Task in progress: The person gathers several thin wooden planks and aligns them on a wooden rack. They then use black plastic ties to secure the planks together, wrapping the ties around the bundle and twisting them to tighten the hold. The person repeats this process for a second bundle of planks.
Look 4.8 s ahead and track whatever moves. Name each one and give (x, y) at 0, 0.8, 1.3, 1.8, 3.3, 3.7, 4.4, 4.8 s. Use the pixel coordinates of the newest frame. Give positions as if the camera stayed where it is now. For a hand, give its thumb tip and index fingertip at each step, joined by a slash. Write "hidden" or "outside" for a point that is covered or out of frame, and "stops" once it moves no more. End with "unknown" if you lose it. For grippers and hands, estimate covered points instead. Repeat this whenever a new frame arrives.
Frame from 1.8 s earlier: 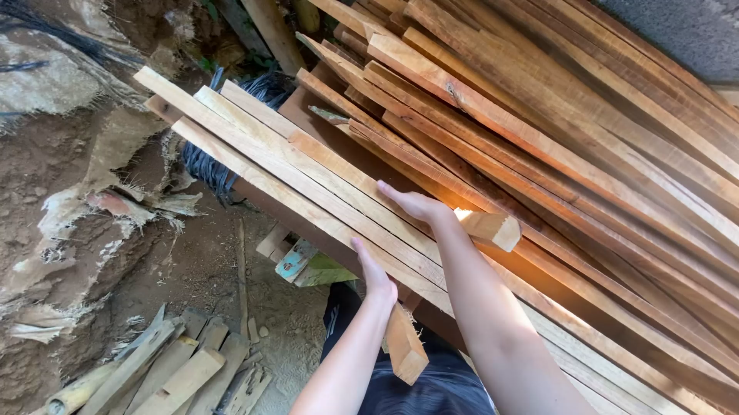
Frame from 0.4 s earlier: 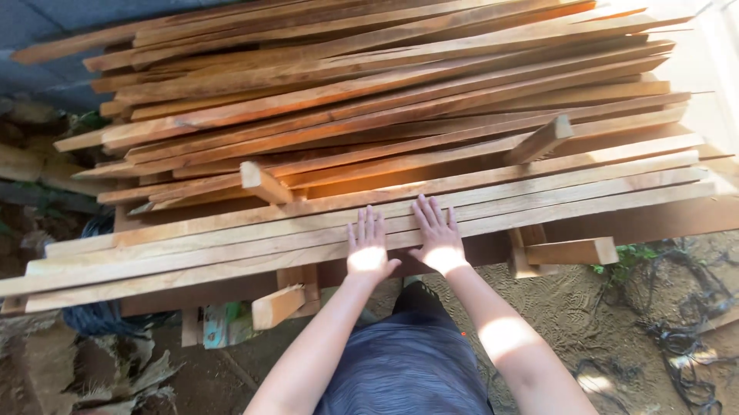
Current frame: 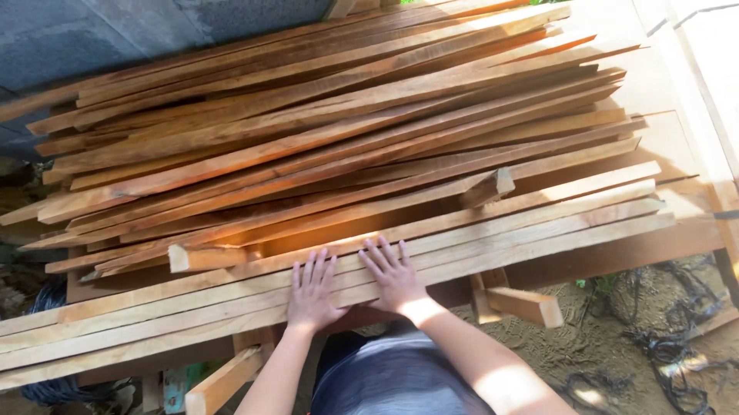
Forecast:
bundle of pale wooden planks: (346, 278) (355, 275) (351, 271) (349, 267) (357, 269) (324, 276) (325, 286) (321, 292)
left hand: (349, 308)/(334, 257) (379, 265)/(360, 240) (378, 304)/(361, 233) (367, 303)/(364, 234) (370, 281)/(368, 271) (344, 286)/(362, 312) (304, 305)/(331, 297) (291, 293)/(320, 307)
right hand: (369, 309)/(359, 253) (401, 289)/(400, 313) (418, 244)/(416, 271) (415, 246)/(419, 267) (391, 294)/(400, 299) (326, 258)/(361, 252) (326, 266)/(347, 265) (327, 273)/(346, 271)

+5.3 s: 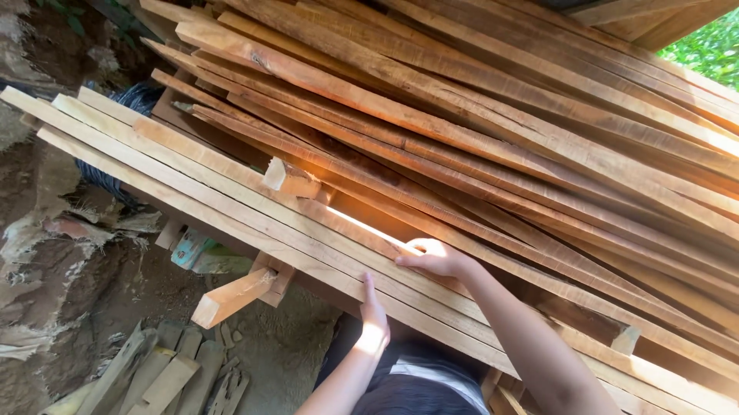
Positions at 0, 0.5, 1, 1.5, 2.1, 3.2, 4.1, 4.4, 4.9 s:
bundle of pale wooden planks: (398, 282) (402, 298) (364, 265) (322, 234) (325, 240) (336, 248) stops
black plastic tie: hidden hidden hidden hidden hidden hidden (125, 188) (184, 185) (255, 148)
left hand: (363, 276)/(376, 285) (346, 312)/(352, 312) (224, 248)/(256, 246) (182, 202)/(226, 192) (181, 200)/(215, 203) (179, 229)/(182, 228) (136, 203)/(143, 198) (149, 206)/(152, 197) (143, 210)/(145, 202)
right hand: (399, 262)/(403, 254) (374, 267)/(373, 251) (243, 186)/(268, 155) (191, 129)/(248, 156) (216, 143)/(255, 162) (164, 203)/(166, 196) (123, 203)/(138, 206) (193, 186)/(193, 186) (249, 150)/(257, 151)

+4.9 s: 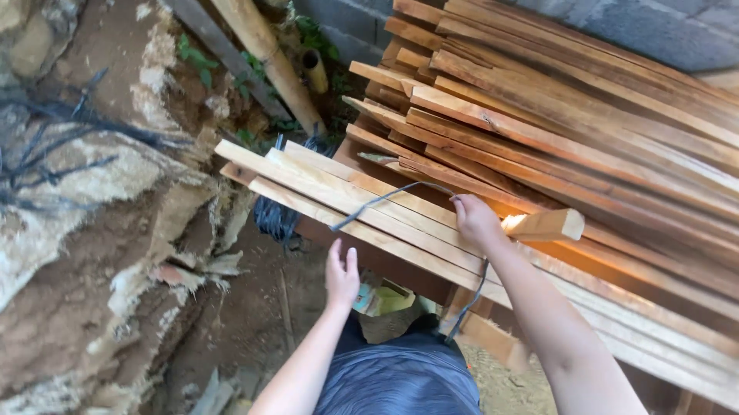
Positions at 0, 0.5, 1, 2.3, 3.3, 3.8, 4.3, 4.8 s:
bundle of pale wooden planks: (543, 294) (540, 308) (533, 308) (535, 307) (526, 303) (536, 298) stops
black plastic tie: (458, 201) (436, 216) (435, 218) (462, 243) (460, 242) (464, 271) (449, 251) (459, 262)
left hand: (353, 250)/(339, 240) (424, 242)/(399, 259) (418, 248)/(400, 261) (381, 263)/(398, 257) (385, 270)/(405, 261) (417, 271)/(418, 278) (423, 306)/(426, 291) (433, 311)/(432, 293)
right hand: (457, 202)/(453, 202) (419, 234)/(428, 226) (414, 227)/(426, 225) (424, 201)/(438, 216) (417, 209)/(435, 222) (450, 235)/(449, 218) (463, 249)/(464, 223) (472, 226)/(466, 230)

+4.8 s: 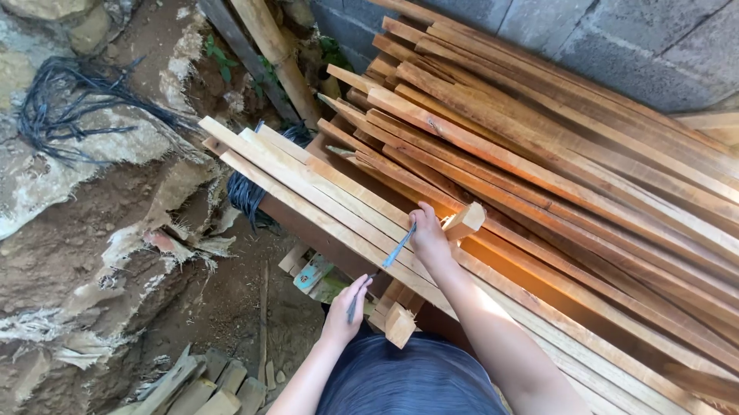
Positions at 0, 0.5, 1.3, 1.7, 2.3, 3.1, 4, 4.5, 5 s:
black plastic tie: (396, 251) (408, 215) (408, 213) (414, 218) (400, 229) (404, 229) (407, 224) (402, 224) (400, 228)
left hand: (365, 293)/(366, 276) (406, 231)/(408, 236) (419, 213)/(424, 218) (429, 222)/(434, 214) (421, 207)/(407, 221) (410, 230)/(406, 232) (410, 222)/(408, 227) (407, 226)/(407, 224) (404, 224)/(404, 222)
right hand: (412, 219)/(409, 224) (412, 197)/(402, 203) (410, 222)/(408, 214) (412, 223)/(410, 225) (402, 223)/(402, 229) (412, 214)/(410, 222) (417, 221)/(414, 212) (414, 223)/(409, 221) (410, 227)/(407, 215)

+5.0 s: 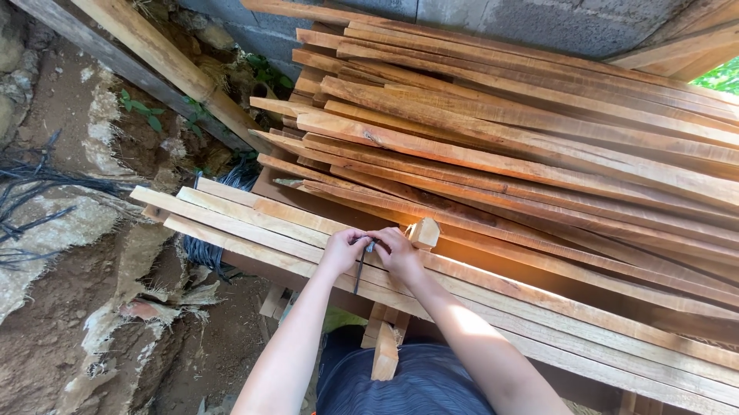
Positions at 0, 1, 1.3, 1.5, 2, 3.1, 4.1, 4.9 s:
black plastic tie: (365, 248) (367, 254) (375, 240) (375, 235) (370, 250) (377, 237) stops
left hand: (369, 241)/(370, 238) (367, 259)/(371, 253) (373, 238)/(377, 238) (376, 233)/(371, 241) (367, 262)/(367, 277) (376, 239)/(371, 240) (371, 241)/(368, 245) (372, 255)/(367, 271)
right hand: (374, 244)/(367, 234) (372, 249)/(365, 248) (382, 221)/(376, 220) (380, 216)/(375, 220) (378, 219)/(375, 227) (379, 228)/(377, 234) (382, 219)/(377, 229) (385, 230)/(390, 226)

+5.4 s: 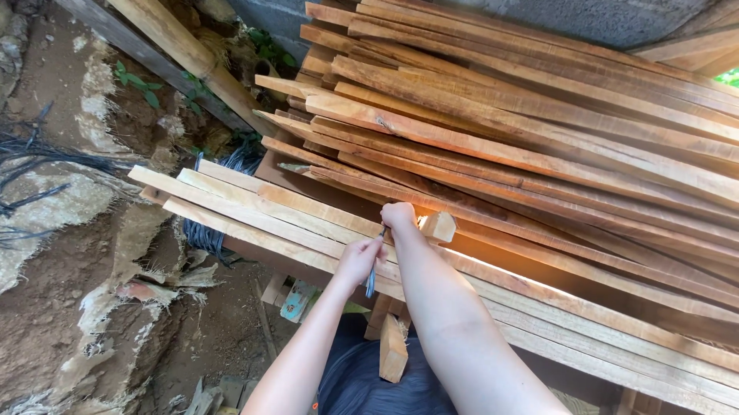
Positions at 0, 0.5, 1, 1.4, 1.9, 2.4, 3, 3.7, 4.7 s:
black plastic tie: (381, 235) (381, 240) (384, 235) (384, 233) (382, 231) (386, 233) (379, 238) (383, 239) (377, 251)
left hand: (382, 241)/(388, 252) (367, 230)/(364, 240) (382, 238)/(388, 250) (381, 239)/(387, 255) (381, 243)/(386, 258) (381, 243)/(385, 260) (378, 243)/(382, 255) (382, 241)/(386, 252) (358, 275)/(366, 280)

